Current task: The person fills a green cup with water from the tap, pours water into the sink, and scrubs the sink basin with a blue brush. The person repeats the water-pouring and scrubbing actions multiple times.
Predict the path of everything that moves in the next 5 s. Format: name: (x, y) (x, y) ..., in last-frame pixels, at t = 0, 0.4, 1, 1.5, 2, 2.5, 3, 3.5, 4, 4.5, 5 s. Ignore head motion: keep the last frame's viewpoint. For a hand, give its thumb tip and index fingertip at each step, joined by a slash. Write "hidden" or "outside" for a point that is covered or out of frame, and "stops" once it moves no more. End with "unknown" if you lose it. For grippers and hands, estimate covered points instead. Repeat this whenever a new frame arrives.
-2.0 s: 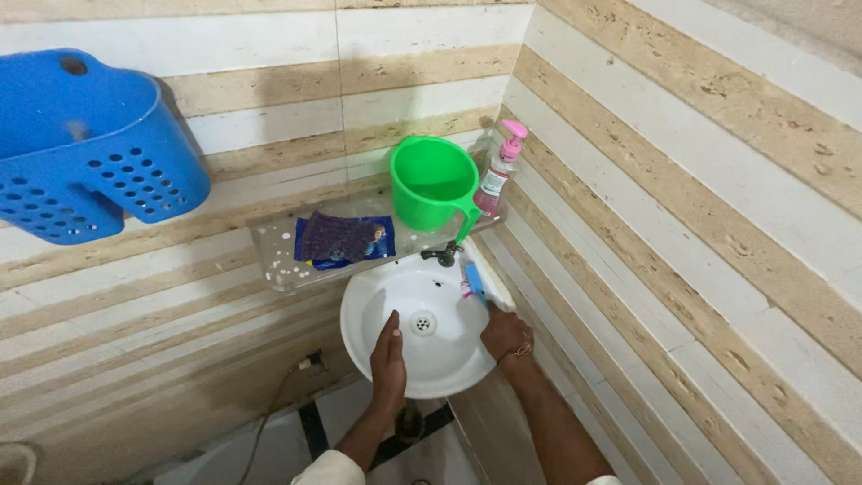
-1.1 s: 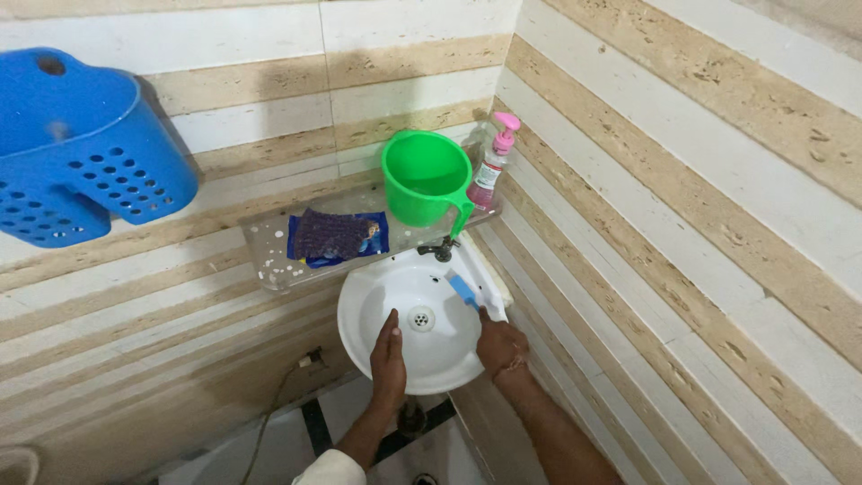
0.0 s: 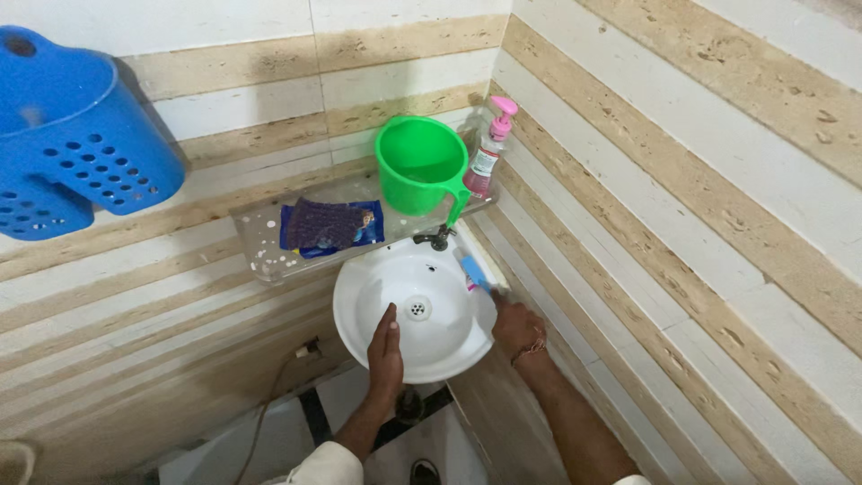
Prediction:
blue scrub brush: (481, 282) (485, 297) (489, 301) (495, 308) (502, 321) (508, 314) (503, 325) (494, 344) (500, 333) (466, 367) (479, 360)
left hand: (393, 323)/(395, 307) (395, 325)/(398, 308) (394, 327)/(397, 309) (400, 340)/(401, 322) (405, 342)/(406, 325) (418, 352)/(416, 334) (415, 360)/(412, 338) (406, 371)/(403, 349) (385, 375)/(383, 352) (377, 378)/(377, 355) (369, 381)/(370, 360)
right hand: (505, 317)/(494, 291) (510, 332)/(500, 309) (514, 341)/(505, 312) (528, 355)/(513, 320) (533, 366)/(521, 337) (534, 360)/(523, 326) (531, 361)/(517, 338) (525, 386)/(510, 359) (524, 374)/(517, 350) (490, 411)/(478, 380) (520, 394)/(499, 370)

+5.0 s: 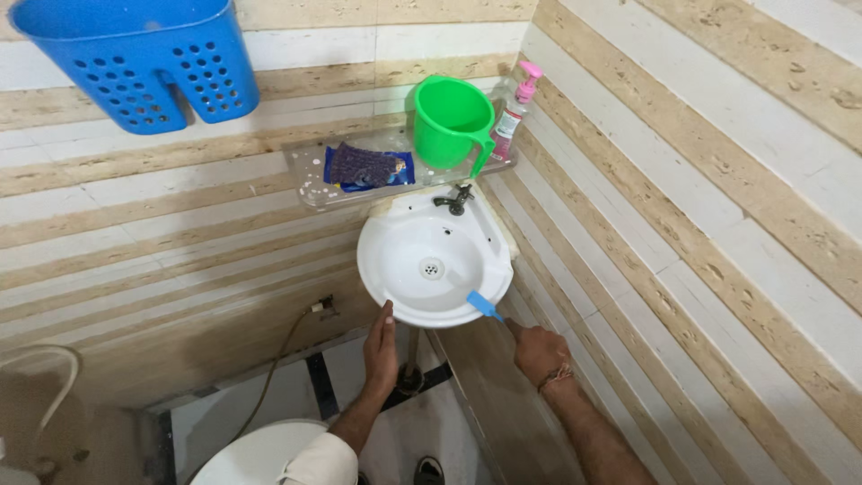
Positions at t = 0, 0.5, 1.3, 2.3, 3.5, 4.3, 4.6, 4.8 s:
blue scrub brush: (489, 310) (469, 315) (455, 322) (456, 324) (421, 320) (420, 312) (400, 297) (402, 308)
left hand: (388, 318)/(389, 303) (387, 321)/(389, 304) (387, 324)/(388, 308) (376, 327)/(376, 312) (350, 327)/(350, 311) (352, 322)/(355, 307) (348, 322)/(351, 308) (345, 320)/(346, 308)
right hand: (525, 341)/(507, 320) (502, 339)/(486, 323) (486, 352)/(472, 332) (487, 356)/(474, 334) (445, 337)/(427, 322) (453, 334)/(437, 318) (428, 320)/(413, 301) (438, 329)/(417, 313)

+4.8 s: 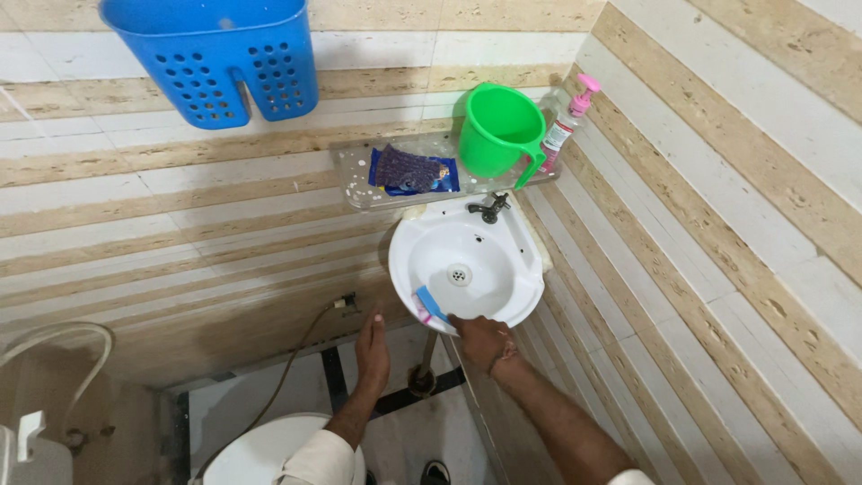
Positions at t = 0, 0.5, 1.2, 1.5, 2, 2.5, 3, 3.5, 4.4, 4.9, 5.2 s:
blue scrub brush: (435, 310) (419, 298) (433, 317) (425, 305) (433, 297) (428, 286) (430, 290) (428, 286) (421, 279) (417, 254) (425, 271)
left hand: (377, 317)/(377, 304) (376, 316)/(375, 302) (373, 316)/(373, 300) (376, 313)/(376, 298) (369, 309)/(371, 294) (379, 303)/(378, 297) (367, 306)/(368, 294) (365, 297)/(367, 284) (365, 287)/(367, 275) (370, 278)/(369, 269) (375, 273)/(374, 265)
right hand: (470, 335)/(449, 317) (454, 324)/(434, 299) (467, 341)/(447, 320) (457, 321)/(443, 312) (463, 312)/(450, 304) (451, 304)/(438, 297) (452, 305)/(444, 298) (453, 303)/(443, 297) (450, 301)/(434, 287) (439, 279)/(427, 264) (455, 290)/(441, 281)

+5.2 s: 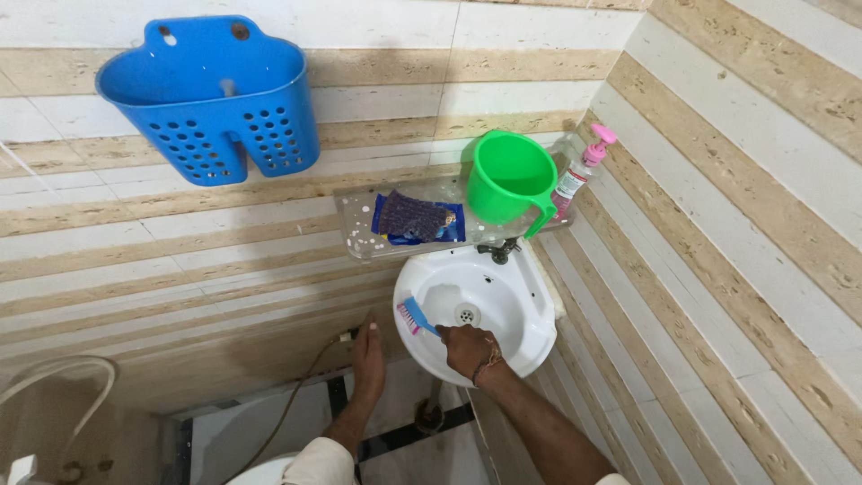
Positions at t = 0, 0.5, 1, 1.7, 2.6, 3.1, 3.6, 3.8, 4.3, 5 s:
blue scrub brush: (424, 323) (416, 299) (419, 288) (430, 294) (421, 292) (439, 279) (445, 279) (438, 283) (467, 276) (477, 275)
left hand: (373, 325)/(372, 314) (373, 328)/(373, 313) (366, 328)/(367, 315) (371, 327)/(372, 313) (370, 325)/(371, 313) (375, 325)/(375, 313) (375, 324)/(376, 313) (378, 324)/(379, 314) (379, 323)/(378, 311) (389, 322)/(392, 311)
right hand: (455, 345)/(441, 333) (436, 329)/(430, 303) (447, 320)/(434, 292) (456, 312)/(442, 301) (448, 317)/(435, 298) (462, 303)/(452, 287) (469, 312)/(459, 282) (458, 310)/(451, 293) (483, 299)/(477, 289) (490, 303)/(489, 291)

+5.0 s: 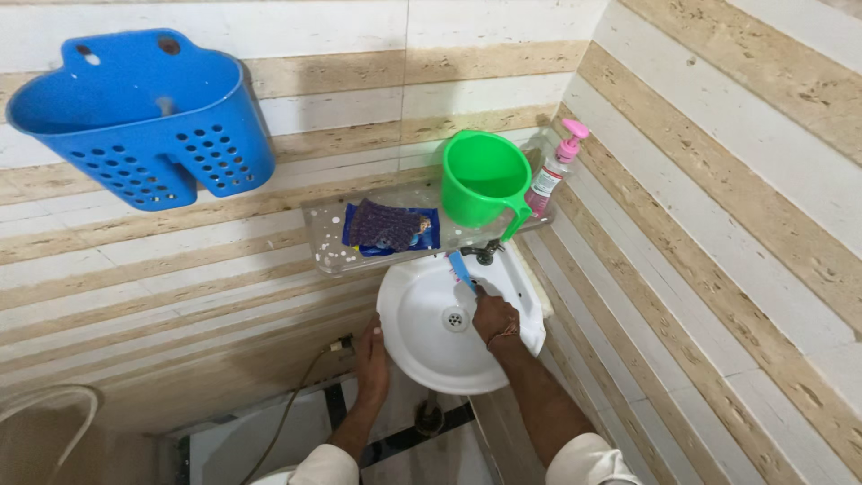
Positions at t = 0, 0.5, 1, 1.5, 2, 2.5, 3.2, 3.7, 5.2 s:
blue scrub brush: (465, 275) (450, 277) (457, 275) (470, 280) (491, 277) (495, 282) (488, 292) (484, 289) (481, 292)
right hand: (480, 303)/(478, 290) (467, 313)/(465, 288) (483, 308)/(473, 282) (488, 295)/(478, 288) (514, 299)/(509, 289) (514, 310)/(511, 294) (514, 320)/(508, 301) (510, 312)/(506, 300) (506, 316)/(502, 305)

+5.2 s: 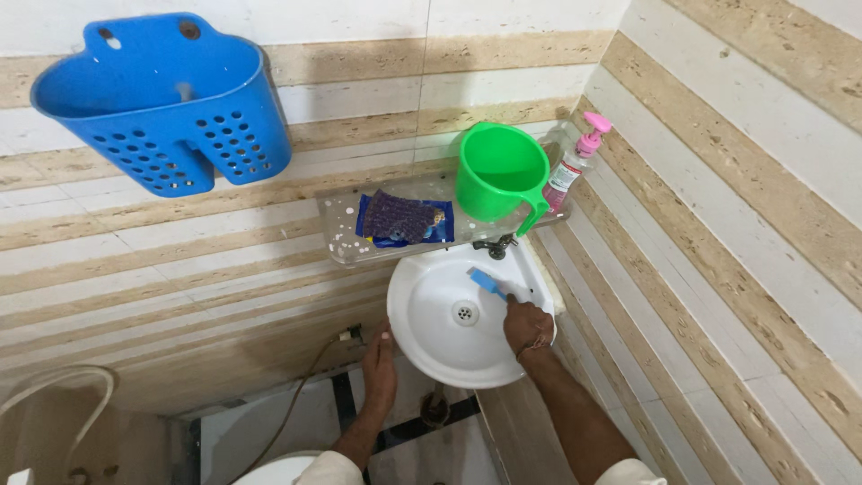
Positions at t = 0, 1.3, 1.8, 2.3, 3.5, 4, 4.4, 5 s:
blue scrub brush: (492, 286) (488, 271) (479, 269) (482, 289) (460, 274) (466, 288) (462, 301) (435, 295)
right hand: (517, 311)/(513, 299) (511, 281)/(510, 277) (507, 282)/(501, 273) (499, 310)/(494, 311) (456, 259)/(453, 255) (461, 293)/(459, 297) (462, 317)/(458, 309) (430, 307)/(427, 309)

